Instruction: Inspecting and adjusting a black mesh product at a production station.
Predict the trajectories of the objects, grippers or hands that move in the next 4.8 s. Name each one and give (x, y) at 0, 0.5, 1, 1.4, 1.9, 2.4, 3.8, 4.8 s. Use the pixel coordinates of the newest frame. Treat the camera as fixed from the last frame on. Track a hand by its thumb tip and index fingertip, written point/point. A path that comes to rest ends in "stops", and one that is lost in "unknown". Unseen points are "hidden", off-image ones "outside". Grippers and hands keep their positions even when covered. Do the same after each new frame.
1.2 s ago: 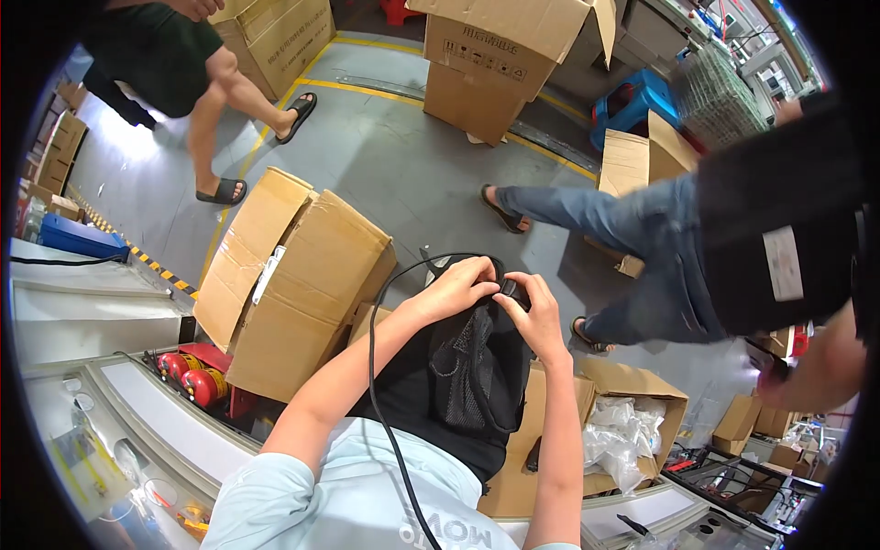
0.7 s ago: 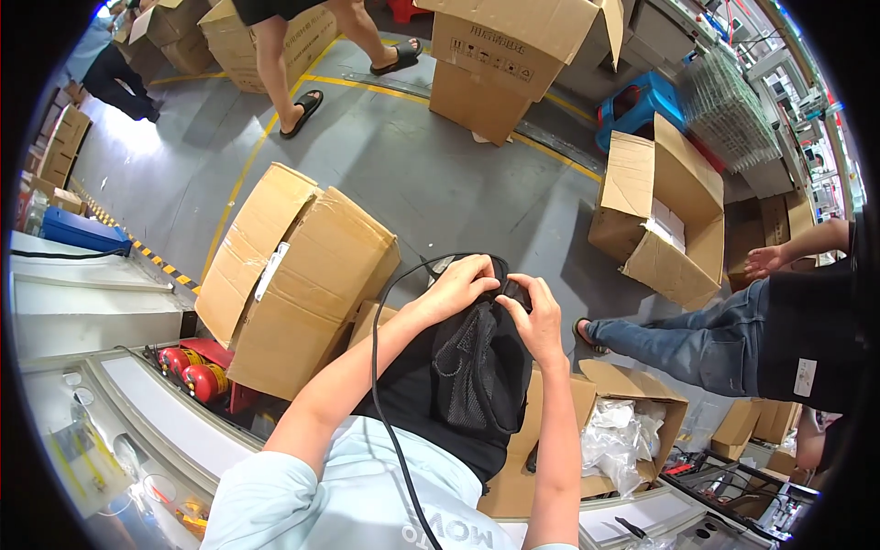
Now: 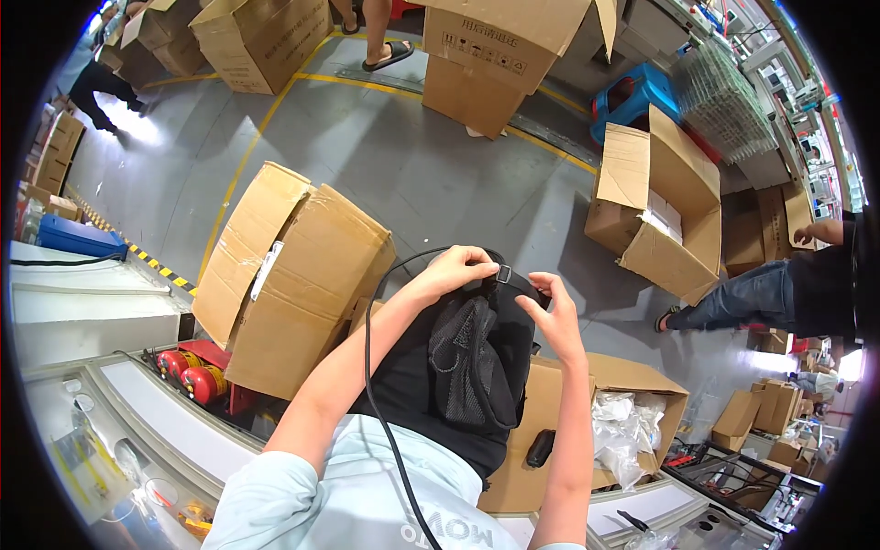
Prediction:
left hand: (497, 268)/(493, 274) (493, 264)/(489, 271) (531, 291)/(546, 263) (523, 282)/(533, 265) (511, 271)/(519, 263) (508, 267)/(514, 260) (505, 263)/(506, 260) (478, 276)/(481, 256)
right hand: (521, 299)/(532, 279) (536, 298)/(541, 283) (545, 284)/(551, 261) (528, 293)/(539, 262) (521, 280)/(530, 263) (520, 274)/(528, 264) (516, 264)/(522, 262) (529, 295)/(537, 277)

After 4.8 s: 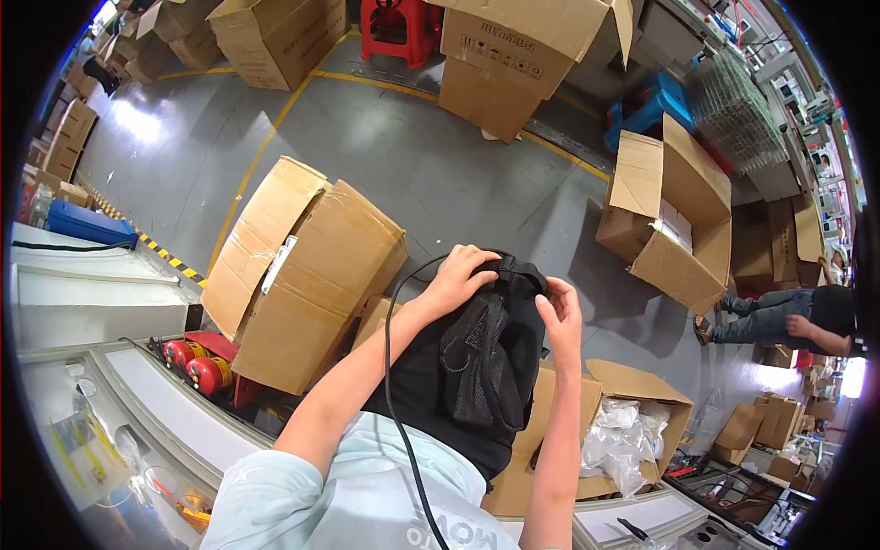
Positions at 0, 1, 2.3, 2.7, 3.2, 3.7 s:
left hand: (491, 278)/(494, 258) (505, 272)/(497, 270) (534, 292)/(542, 273) (536, 295)/(531, 294) (534, 296)/(541, 276) (496, 247)/(485, 245)
right hand: (542, 298)/(549, 280) (511, 284)/(522, 268) (564, 281)/(554, 276) (554, 303)/(550, 298) (569, 284)/(563, 274) (522, 377)/(523, 366)

